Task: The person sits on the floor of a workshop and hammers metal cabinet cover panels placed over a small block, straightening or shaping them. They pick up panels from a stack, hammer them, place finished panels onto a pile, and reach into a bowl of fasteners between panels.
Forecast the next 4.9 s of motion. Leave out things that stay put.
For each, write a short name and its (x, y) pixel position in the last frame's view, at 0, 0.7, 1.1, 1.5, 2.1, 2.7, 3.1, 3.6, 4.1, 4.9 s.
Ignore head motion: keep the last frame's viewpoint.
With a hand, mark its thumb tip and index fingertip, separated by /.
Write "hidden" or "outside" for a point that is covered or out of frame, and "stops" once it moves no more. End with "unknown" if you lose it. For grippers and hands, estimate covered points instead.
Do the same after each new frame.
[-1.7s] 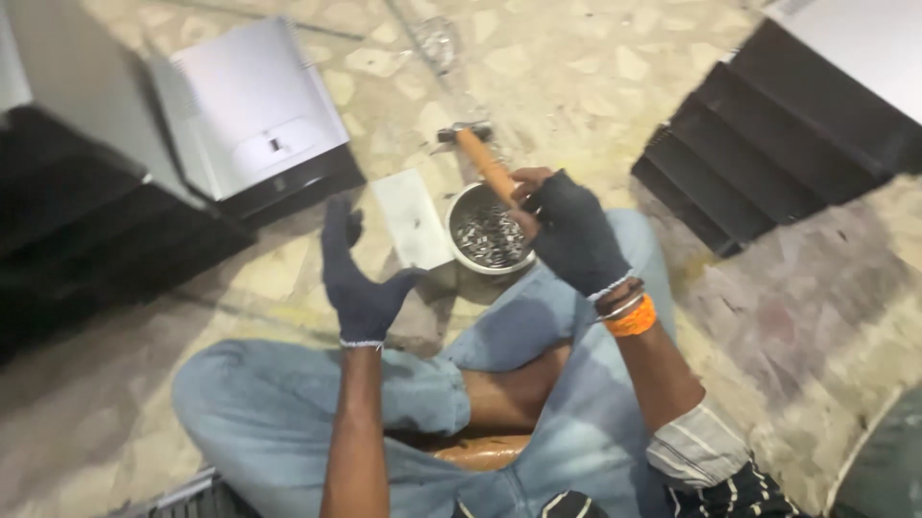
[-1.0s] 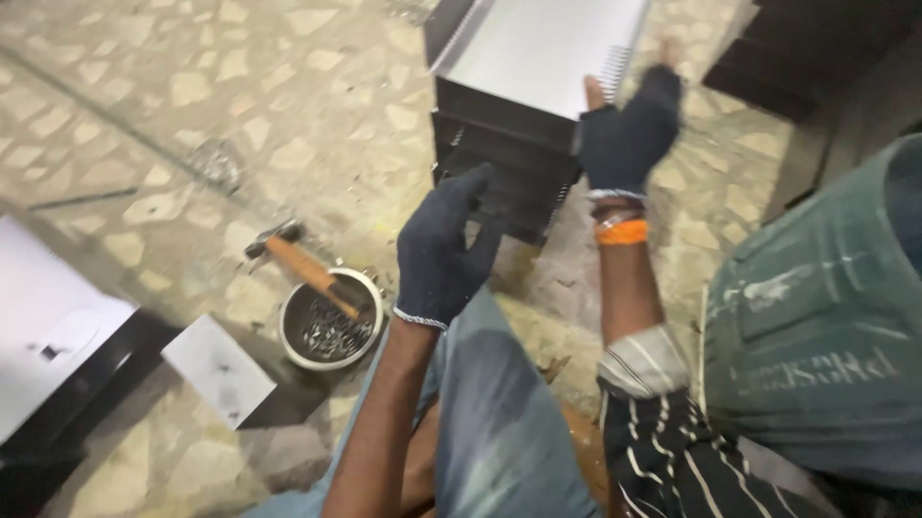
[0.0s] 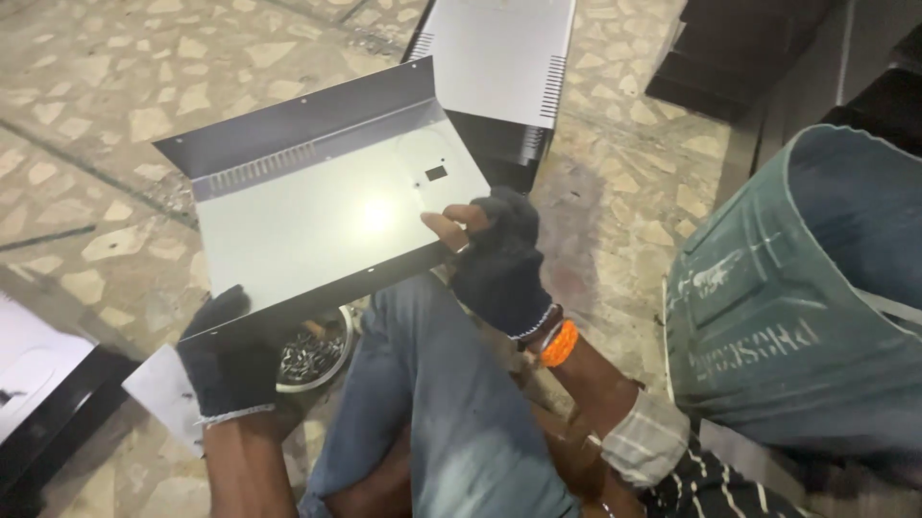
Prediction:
silver vented cover panel: (339, 209) (95, 241) (73, 332) (108, 309) (179, 326) (196, 327) (189, 331) (176, 334) (177, 332) (187, 333)
left hand: (236, 296)/(244, 283) (67, 439)/(20, 383) outside outside (81, 493)/(69, 450) (87, 491)/(84, 449) (80, 502)/(76, 458) (106, 494)/(79, 464) stops
right hand: (427, 252)/(430, 201) (277, 288)/(254, 248) (190, 354)/(187, 307) (186, 358)/(184, 314) (235, 390)/(212, 330) (236, 384)/(225, 328) (241, 379)/(229, 327) (233, 408)/(200, 333) (228, 395)/(204, 332) (237, 395)/(211, 332)

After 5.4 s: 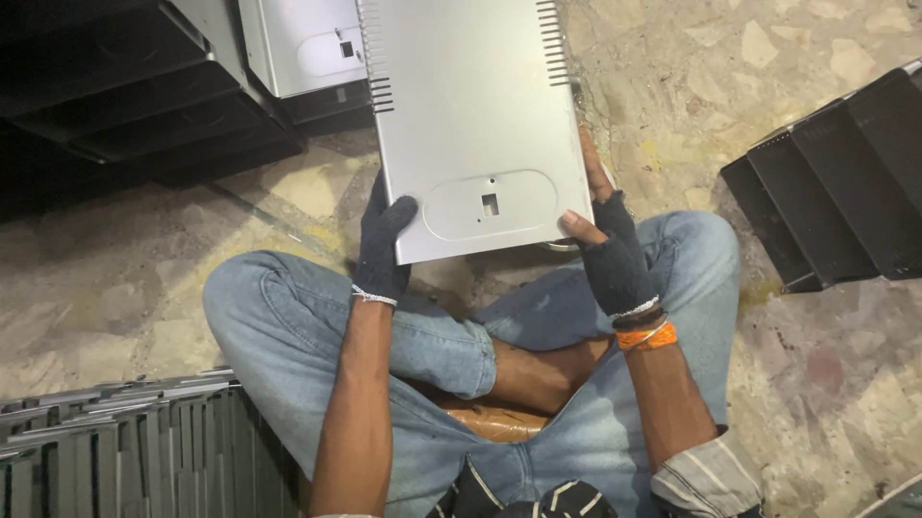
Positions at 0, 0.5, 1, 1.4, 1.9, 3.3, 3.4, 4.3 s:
wooden-handled hammer: hidden hidden hidden hidden hidden (593, 132) (590, 128) (653, 212)
right hand: (564, 222)/(580, 146) (567, 212)/(578, 149) (559, 208)/(571, 137) (563, 210)/(572, 144) (564, 209)/(576, 139) (618, 155)/(628, 138) (607, 162)/(617, 134) (591, 244)/(616, 223)

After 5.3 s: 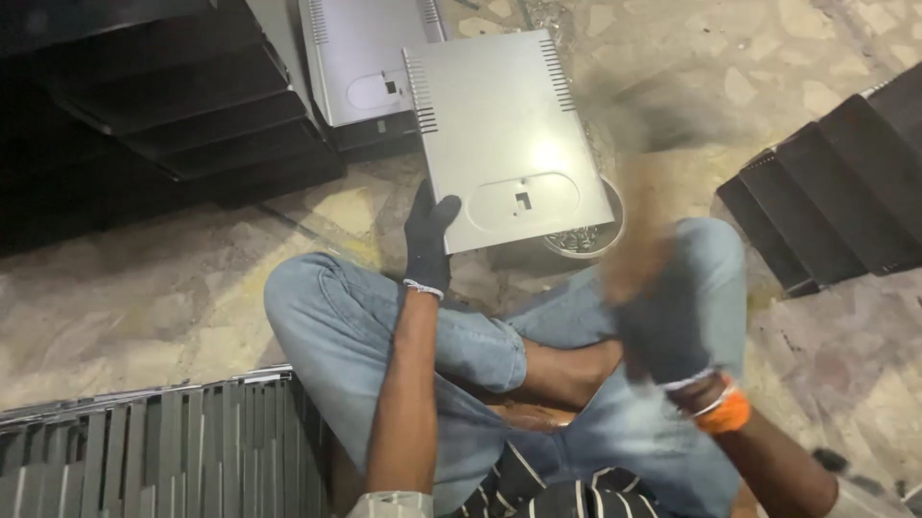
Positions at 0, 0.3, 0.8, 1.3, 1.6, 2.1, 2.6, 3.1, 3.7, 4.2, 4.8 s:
wooden-handled hammer: (641, 223) (789, 131) (580, 234) (726, 130) (586, 243) (722, 158) (643, 194) (589, 145) hidden hidden hidden
silver vented cover panel: (500, 138) (499, 140) (496, 132) (499, 129) (510, 128) (504, 134) (494, 127) (498, 120) (489, 105) (407, 56) (401, 30)
left hand: (456, 203)/(446, 172) (451, 203)/(441, 175) (450, 195)/(439, 168) (448, 197)/(436, 167) (455, 198)/(444, 165) (454, 202)/(442, 169) (442, 195)/(430, 164) (440, 201)/(433, 168) (435, 192)/(422, 158) (360, 159)/(371, 157) (402, 118)/(394, 110)
right hand: (621, 280)/(644, 240) (671, 227)/(684, 204) (562, 280)/(596, 279) (659, 221)/(665, 201) (580, 260)/(603, 257) (598, 250)/(618, 234) (618, 205)/(638, 215) (575, 157)/(586, 150) (564, 169)/(575, 136) (479, 78)/(491, 62) (471, 74)/(469, 56)

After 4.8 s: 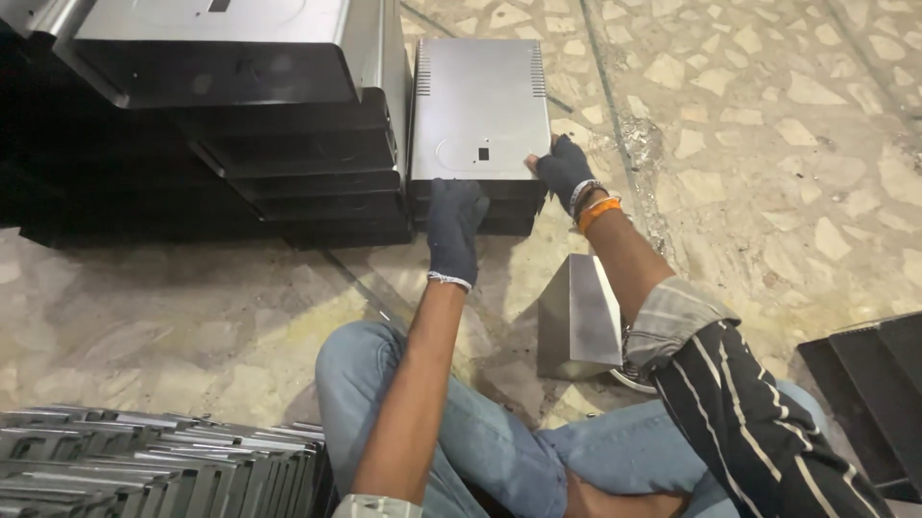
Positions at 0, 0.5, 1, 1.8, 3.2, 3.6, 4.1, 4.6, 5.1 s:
wooden-handled hammer: hidden (605, 232) (618, 260) stops
silver vented cover panel: (481, 115) (456, 128) stops
small metal fastener: hidden hidden hidden hidden hidden (603, 285) (556, 312) (542, 313) (549, 318)
left hand: (459, 186)/(453, 176) (495, 249)/(486, 224) (521, 301)/(522, 281) (522, 309)/(523, 290) (504, 292)/(510, 279) (507, 287)/(509, 275) stops
right hand: (529, 158)/(530, 142) (592, 237)/(590, 233) (590, 317)/(601, 304) (585, 296)/(607, 276) (607, 296)/(603, 290) (621, 288)/(606, 286) (574, 317)/(569, 306) (557, 325)/(553, 317) (553, 324)/(562, 298)

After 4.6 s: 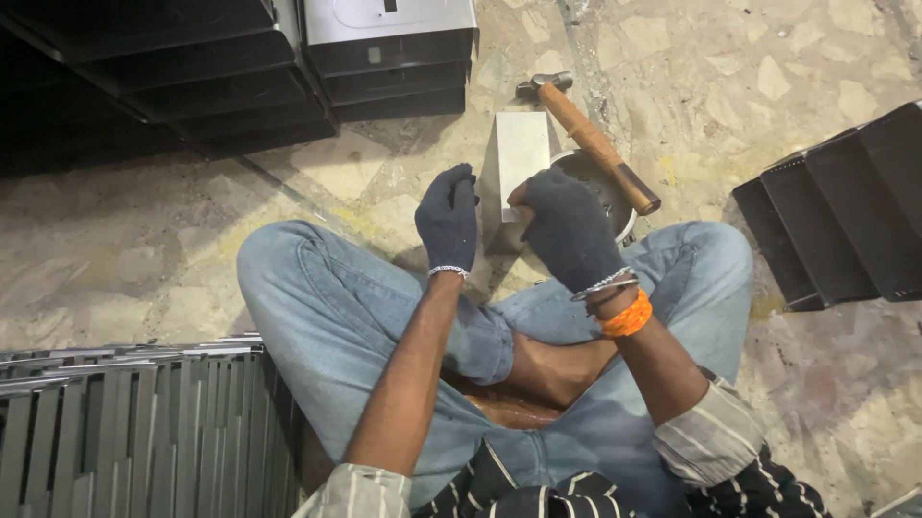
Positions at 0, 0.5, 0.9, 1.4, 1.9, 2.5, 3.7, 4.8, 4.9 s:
small metal fastener: hidden hidden hidden (542, 160) (540, 164) (544, 186) (544, 186) hidden hidden
left hand: (463, 181)/(466, 168) (462, 180)/(464, 168) (459, 179)/(461, 167) (490, 181)/(483, 165) (491, 179)/(485, 163) (533, 169)/(531, 143) (844, 237)/(840, 247) (620, 170)/(595, 127) (577, 157)/(557, 114)
right hand: (521, 215)/(516, 206) (516, 214)/(522, 182) (535, 201)/(554, 193) (549, 168)/(543, 151) (552, 171)/(554, 148) (844, 231)/(878, 212) outside (779, 213)/(761, 165) (779, 203)/(766, 163)

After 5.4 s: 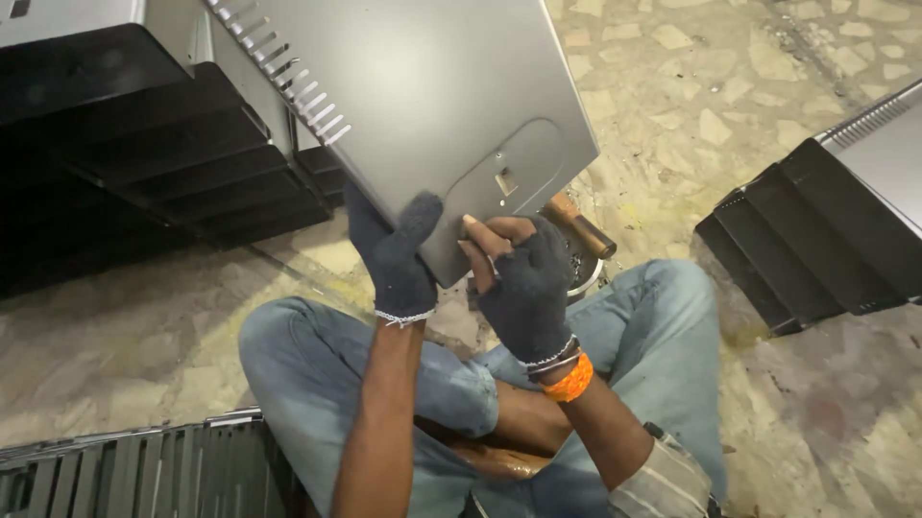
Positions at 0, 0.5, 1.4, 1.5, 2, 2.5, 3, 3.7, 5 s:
silver vented cover panel: (425, 86) (402, 122) (475, 176) (471, 183) (462, 205) (460, 209) (452, 206) (452, 205) (465, 201)
left hand: (434, 206)/(385, 160) (415, 222)/(370, 179) (395, 205)/(401, 189) (400, 218)/(404, 201) (409, 255)/(406, 230) (402, 254)/(404, 231) (398, 253)/(399, 229) (400, 253)/(395, 226) (410, 252)/(407, 222)
right hand: (464, 245)/(466, 221) (560, 181)/(567, 188) (554, 227)/(565, 178) (549, 243)/(562, 196) (525, 278)/(544, 231) (520, 284)/(543, 246) (519, 271)/(539, 225) (520, 266)/(537, 222) (531, 271)/(552, 229)

